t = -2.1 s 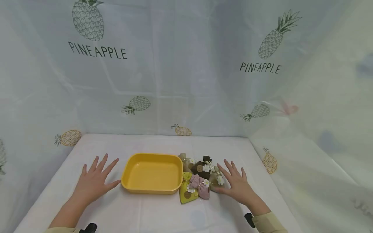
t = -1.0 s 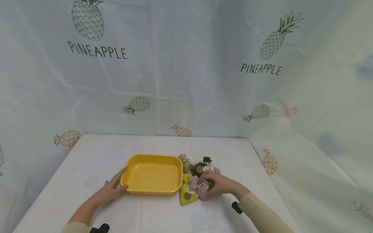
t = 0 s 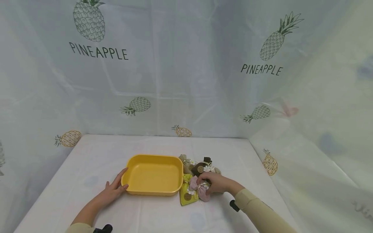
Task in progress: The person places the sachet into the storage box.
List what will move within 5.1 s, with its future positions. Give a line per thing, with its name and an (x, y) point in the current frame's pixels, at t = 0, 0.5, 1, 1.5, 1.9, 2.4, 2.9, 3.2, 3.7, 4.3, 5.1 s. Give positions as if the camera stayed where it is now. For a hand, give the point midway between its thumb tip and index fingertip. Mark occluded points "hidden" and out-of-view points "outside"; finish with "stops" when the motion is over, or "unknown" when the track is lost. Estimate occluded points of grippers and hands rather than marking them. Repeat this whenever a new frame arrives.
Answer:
pink sachet: (200, 190) (201, 187) (191, 179) (172, 173) (158, 167) (146, 163) (137, 166) (135, 167) stops
right hand: (203, 193) (204, 190) (193, 180) (174, 174) (159, 169) (147, 165) (137, 167) (134, 169) (132, 169) (139, 170) (163, 179)

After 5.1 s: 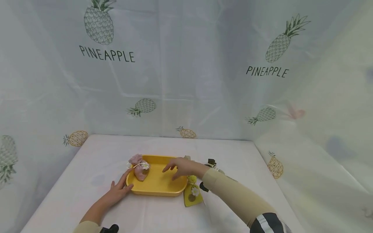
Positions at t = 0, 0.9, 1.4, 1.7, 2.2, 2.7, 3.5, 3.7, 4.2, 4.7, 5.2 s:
yellow-green sachet: (192, 194) (192, 194) (193, 193) (192, 193) (192, 194) (195, 196) (189, 182) (182, 177) (164, 171) (157, 170) (155, 169)
right hand: (167, 179) (192, 190) (190, 196) (190, 196) (191, 197) (193, 198) (186, 183) (180, 178) (161, 172) (154, 170) (152, 170)

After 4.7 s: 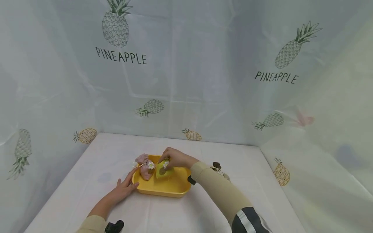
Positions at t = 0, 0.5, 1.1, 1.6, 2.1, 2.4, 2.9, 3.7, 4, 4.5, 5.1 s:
right hand: (161, 169) (158, 170) (158, 172) (160, 170) (173, 168) (185, 172) (206, 176) (227, 186) (228, 190) (227, 192) (225, 190)

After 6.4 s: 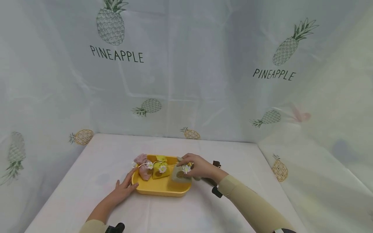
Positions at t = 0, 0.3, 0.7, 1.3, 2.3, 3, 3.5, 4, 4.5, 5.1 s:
beige sachet: (182, 173) (169, 173) (157, 175) (146, 180) stops
right hand: (180, 174) (167, 175) (155, 176) (142, 181) (143, 186) (158, 180) (180, 175) (199, 173) (209, 175) (213, 175)

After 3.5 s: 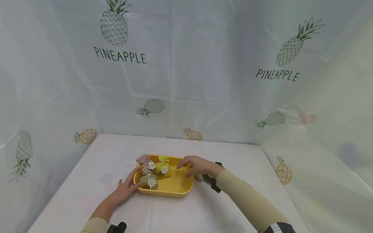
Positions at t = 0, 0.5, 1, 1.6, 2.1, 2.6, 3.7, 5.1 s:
dark brown sachet: (212, 179) (212, 179) (214, 177) (214, 175) (213, 176) (213, 173) (185, 163) (181, 168)
right hand: (181, 176) (200, 174) (211, 176) (215, 176) (215, 176) (215, 172) (186, 163) (181, 170)

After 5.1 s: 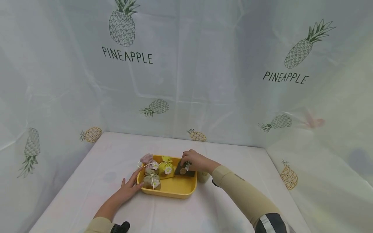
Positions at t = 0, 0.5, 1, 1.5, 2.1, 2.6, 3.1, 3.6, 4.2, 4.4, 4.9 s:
right hand: (185, 171) (182, 172) (181, 174) (183, 175) (195, 171) (202, 171) (202, 173) (202, 174) (205, 176) stops

